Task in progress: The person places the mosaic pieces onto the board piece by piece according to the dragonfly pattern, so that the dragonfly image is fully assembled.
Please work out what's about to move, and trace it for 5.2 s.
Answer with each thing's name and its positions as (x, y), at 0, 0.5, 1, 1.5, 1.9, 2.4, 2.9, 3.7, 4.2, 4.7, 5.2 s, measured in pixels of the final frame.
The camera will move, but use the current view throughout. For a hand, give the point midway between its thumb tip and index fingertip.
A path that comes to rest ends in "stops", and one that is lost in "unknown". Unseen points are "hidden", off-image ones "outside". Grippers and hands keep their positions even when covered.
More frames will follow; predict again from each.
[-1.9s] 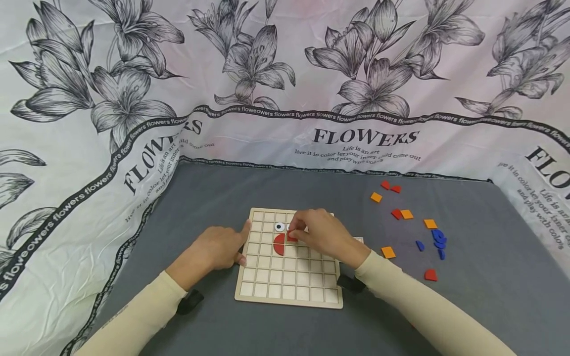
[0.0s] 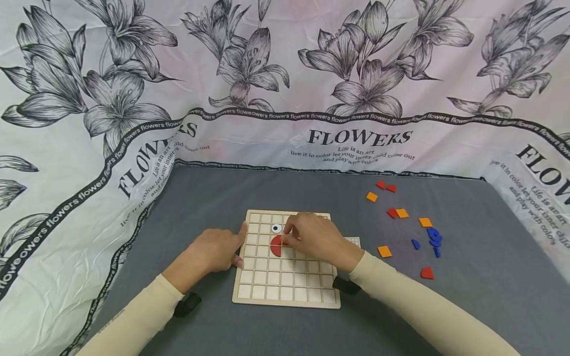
red quarter-circle tile: hidden (416, 319) (416, 319) (403, 316) (389, 308) (362, 282) (316, 258) (285, 250) stops
right hand: (289, 237) (334, 232) (415, 298) (405, 318) (393, 312) (366, 278) (322, 255) (291, 244) stops

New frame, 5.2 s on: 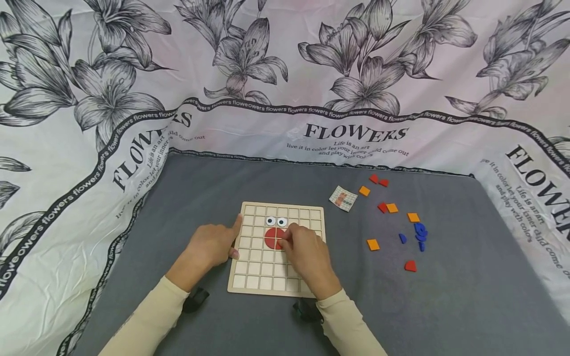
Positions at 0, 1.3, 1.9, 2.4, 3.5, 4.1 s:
dragonfly pattern card: (343, 199) (334, 228) (339, 234) stops
right hand: (287, 241) (335, 233) (288, 251) (302, 242) (375, 243) (370, 244)

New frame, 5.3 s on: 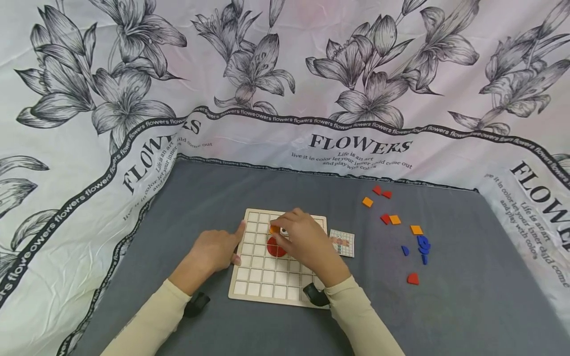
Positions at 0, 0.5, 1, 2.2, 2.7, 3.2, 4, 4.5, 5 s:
orange square tile: (275, 228) (259, 237) stops
right hand: (277, 231) (263, 237) (264, 238) (387, 231) (416, 238) (418, 233) (414, 230) (413, 228) (408, 222)

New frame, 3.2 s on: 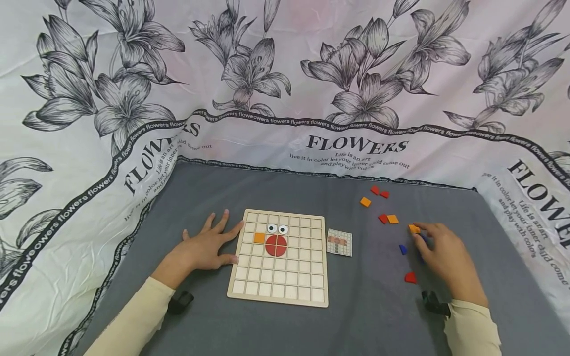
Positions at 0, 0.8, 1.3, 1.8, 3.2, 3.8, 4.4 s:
red quarter-circle tile: (385, 195) (385, 195) (385, 195) (385, 195) (385, 196) (371, 195) (354, 194)
right hand: (415, 232) (412, 229) (411, 227) (406, 221) (389, 201) (392, 202) (355, 196)

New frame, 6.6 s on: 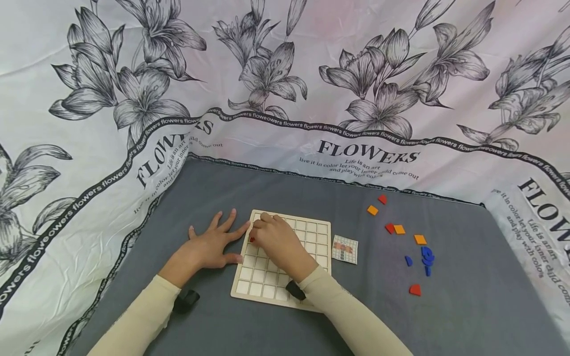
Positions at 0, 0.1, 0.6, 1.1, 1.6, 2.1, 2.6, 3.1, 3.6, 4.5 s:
orange square tile: (420, 239) (420, 239) (420, 239) (420, 239) (420, 239) (420, 239) (419, 238) (419, 238) (418, 237) (405, 225)
right hand: (259, 240) (259, 241) (256, 239) (275, 238) (332, 223) (391, 217) (416, 226) (418, 238) (420, 240) (406, 229)

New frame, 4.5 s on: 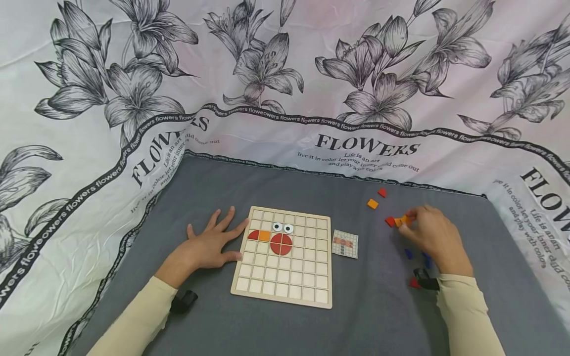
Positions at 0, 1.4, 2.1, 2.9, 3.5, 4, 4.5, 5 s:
orange square tile: (405, 219) (269, 238) (260, 247) stops
right hand: (407, 223) (277, 237) (268, 245) (266, 247) (291, 233) (332, 227) (382, 246) (416, 277)

